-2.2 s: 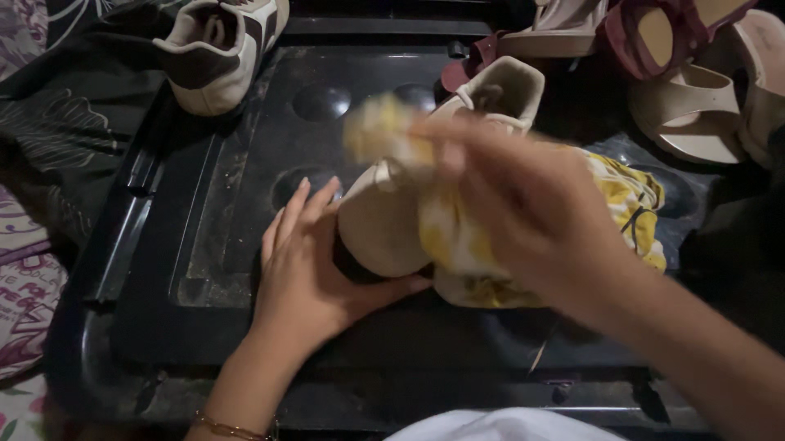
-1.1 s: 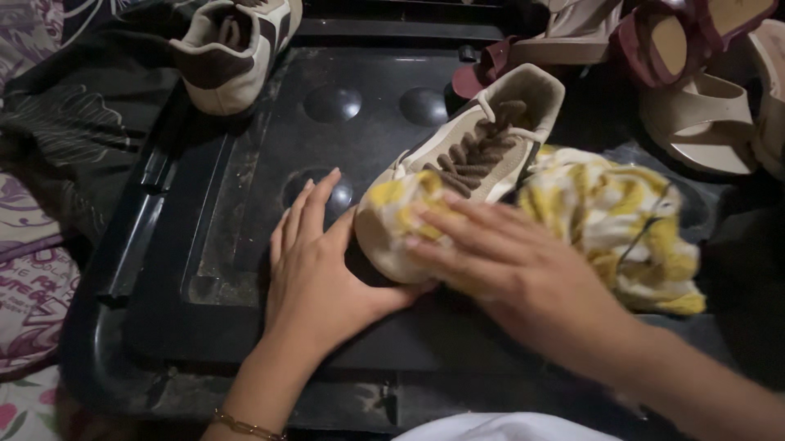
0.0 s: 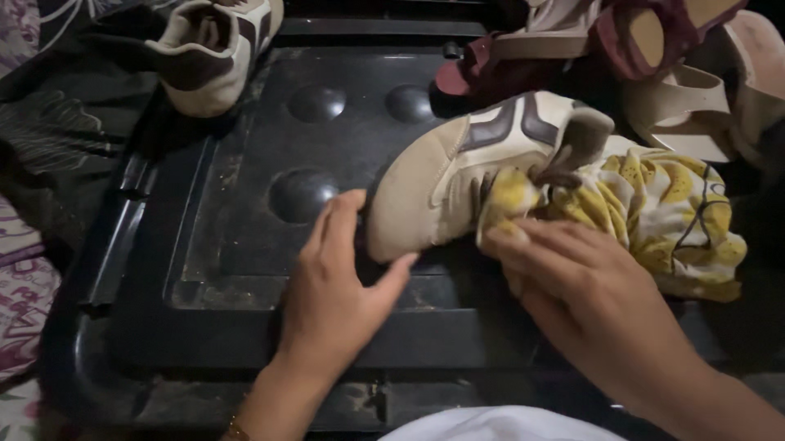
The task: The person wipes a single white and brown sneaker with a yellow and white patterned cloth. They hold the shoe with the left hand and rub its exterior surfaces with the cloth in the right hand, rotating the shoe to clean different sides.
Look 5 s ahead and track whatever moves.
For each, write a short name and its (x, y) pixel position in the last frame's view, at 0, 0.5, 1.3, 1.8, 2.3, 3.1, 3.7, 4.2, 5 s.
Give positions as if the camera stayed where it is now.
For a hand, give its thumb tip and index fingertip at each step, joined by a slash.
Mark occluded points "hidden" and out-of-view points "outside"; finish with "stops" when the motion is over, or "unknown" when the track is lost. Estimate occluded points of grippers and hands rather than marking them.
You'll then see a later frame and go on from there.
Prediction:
white and brown sneaker: (478, 165) (421, 165) (382, 203) (395, 191) (404, 184) (399, 194) (415, 182) (410, 187) (421, 186)
yellow and white patterned cloth: (626, 214) (586, 214) (586, 207) (539, 228) (572, 216) (588, 214) (588, 223) (585, 225) (594, 220)
left hand: (410, 256)/(363, 195) (345, 231)/(306, 178) (341, 167)/(323, 164) (341, 173)/(327, 166) (342, 175)/(328, 171) (371, 143)/(343, 168) (374, 141)/(338, 170) (369, 142)/(347, 168) (389, 145)/(371, 161)
right hand: (521, 284)/(490, 231) (532, 102)/(542, 52) (375, 149)/(354, 115) (450, 161)/(421, 126) (553, 124)/(538, 99) (448, 175)/(426, 136) (493, 129)/(482, 94) (455, 130)/(462, 109) (464, 130)/(458, 116)

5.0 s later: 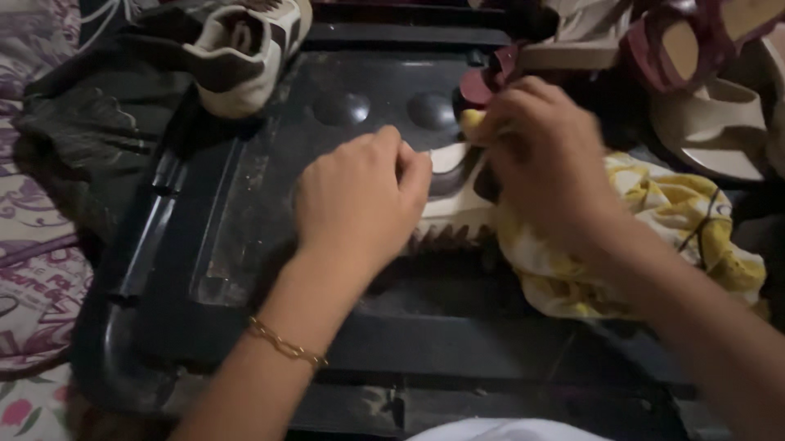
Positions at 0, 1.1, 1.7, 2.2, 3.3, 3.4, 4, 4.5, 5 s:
white and brown sneaker: (444, 194) (447, 189) (440, 187) (446, 184) (443, 193) (432, 197) (431, 193) (382, 205) (381, 212)
yellow and white patterned cloth: (619, 233) (634, 224) (639, 228) (630, 241) (652, 236) (646, 229) (589, 229) (612, 224) (579, 227)
left hand: (414, 152)/(395, 167) (454, 195)/(412, 161) (454, 187)/(411, 157) (456, 182)/(402, 156) (421, 255)/(405, 166) (406, 262)/(399, 171) (402, 250)/(403, 168) (392, 250)/(385, 189) (394, 253)/(388, 192)
right hand: (488, 139)/(483, 124) (490, 160)/(465, 132) (476, 150)/(456, 128) (553, 157)/(528, 131) (530, 152)/(519, 126) (488, 161)/(471, 139) (546, 122)/(539, 94) (408, 173)/(386, 147) (422, 205)/(391, 185)

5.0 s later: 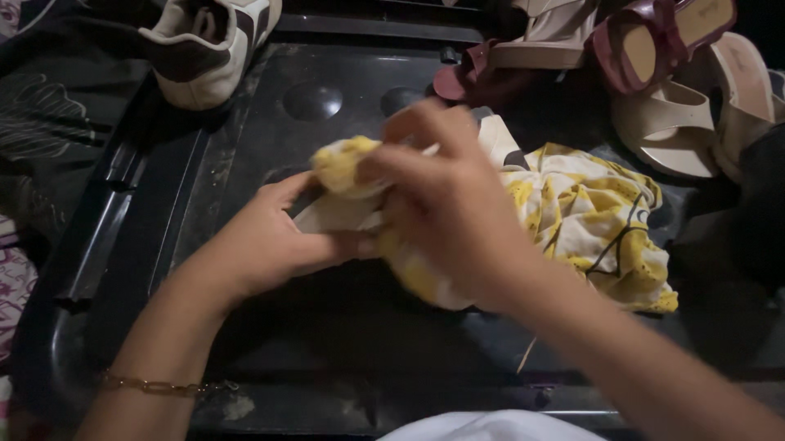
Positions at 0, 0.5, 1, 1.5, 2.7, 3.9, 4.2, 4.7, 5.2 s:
white and brown sneaker: (356, 208) (404, 186) (390, 174) (387, 174) (395, 183) (394, 193) (402, 190) stops
yellow and white patterned cloth: (552, 223) (557, 226) (578, 224) (571, 235) (597, 218) (587, 224) (589, 228) (572, 238) (566, 236)
left hand: (369, 250)/(363, 188) (376, 248)/(374, 163) (361, 203)/(340, 154) (359, 201)/(343, 157) (374, 221)/(358, 159) (376, 229)/(363, 157) stops
right hand: (397, 201)/(366, 180) (525, 125)/(521, 107) (586, 192)/(596, 182) (550, 235)/(571, 227) (503, 148)/(485, 114) (436, 174)/(416, 142) (457, 161)/(435, 141) (458, 122)/(458, 108) (470, 119)/(454, 112)

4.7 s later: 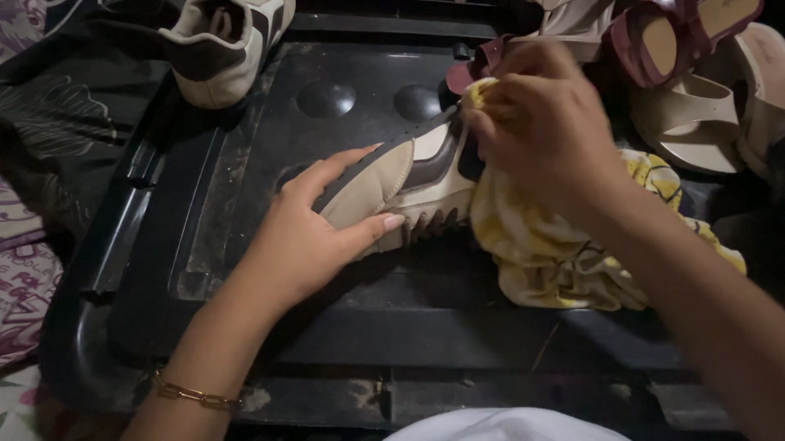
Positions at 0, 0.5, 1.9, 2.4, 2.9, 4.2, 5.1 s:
white and brown sneaker: (417, 181) (416, 182) (335, 219) (443, 177) (320, 216) (435, 193) (481, 193)
yellow and white patterned cloth: (589, 233) (582, 231) (628, 194) (626, 214) (619, 190) (628, 225) (650, 186)
left hand: (395, 222)/(377, 153) (394, 225)/(379, 154) (455, 192)/(432, 135) (453, 179)/(423, 127) (457, 192)/(426, 140) (388, 198)/(310, 122) (459, 228)/(415, 169)
right hand: (472, 116)/(472, 102) (484, 114)/(468, 106) (476, 157)/(467, 104) (535, 127)/(524, 113) (455, 170)/(452, 129) (575, 122)/(571, 151) (514, 142)/(514, 123)

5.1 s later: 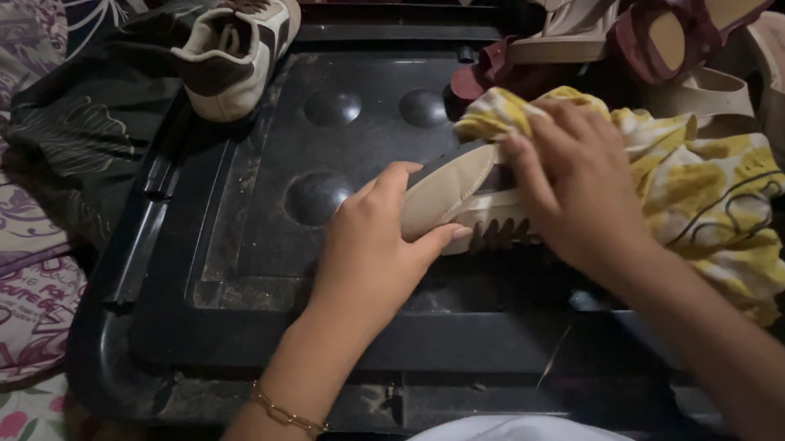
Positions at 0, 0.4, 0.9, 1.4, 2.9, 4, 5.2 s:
white and brown sneaker: (485, 196) (504, 187) (499, 183) (476, 163) (454, 172) hidden (348, 217)
yellow and white patterned cloth: (656, 184) (665, 221) (660, 219) (656, 211) (663, 190) (566, 170) (570, 176)
left hand: (463, 231)/(418, 174) (465, 232)/(419, 179) (463, 226)/(417, 166) (423, 174)/(396, 140) (424, 243)/(403, 236) (350, 176)/(352, 179) (400, 207)/(365, 166)
right hand: (515, 144)/(516, 125) (589, 111)/(587, 137) (597, 103)/(583, 124) (621, 86)/(585, 106) (528, 165)/(509, 118) (378, 192)/(362, 154) (434, 177)/(416, 123)

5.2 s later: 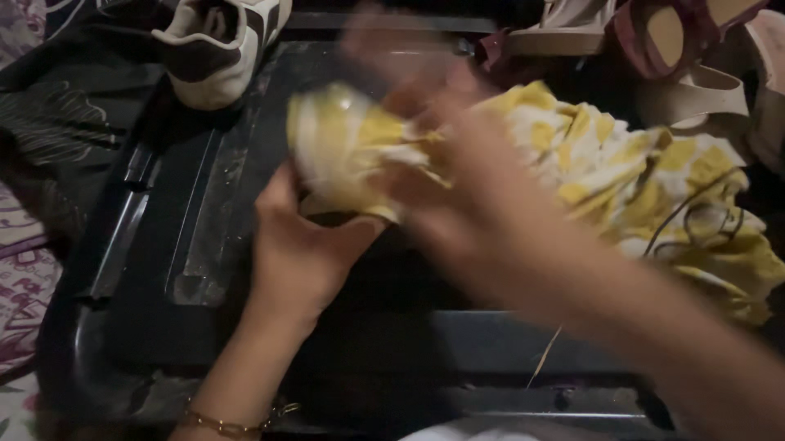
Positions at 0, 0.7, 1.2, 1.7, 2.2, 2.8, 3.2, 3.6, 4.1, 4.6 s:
white and brown sneaker: (337, 211) (437, 174) (443, 171) (439, 182) (455, 170) (414, 203) (438, 182) (442, 174) (338, 184) (437, 181)
yellow and white patterned cloth: (570, 172) (649, 216) (609, 180) (627, 153) (629, 181) (599, 172) (638, 194) (648, 164) (597, 180) (607, 178)
left hand: (392, 201)/(356, 158) (371, 173)/(359, 160) (383, 190)/(357, 151) (389, 177)/(362, 136) (380, 178)/(358, 142) (377, 189)/(336, 118) (375, 178)/(340, 124) (378, 178)/(351, 140) (367, 171)/(355, 138) (375, 171)/(367, 151)
right hand: (428, 171)/(410, 112) (572, 140)/(560, 137) (573, 35)/(542, 34) (497, 178)/(472, 125) (593, 69)/(578, 61) (427, 194)/(412, 152) (594, 141)/(597, 145) (588, 33)/outside (461, 196)/(438, 145) (651, 190)/(670, 130)

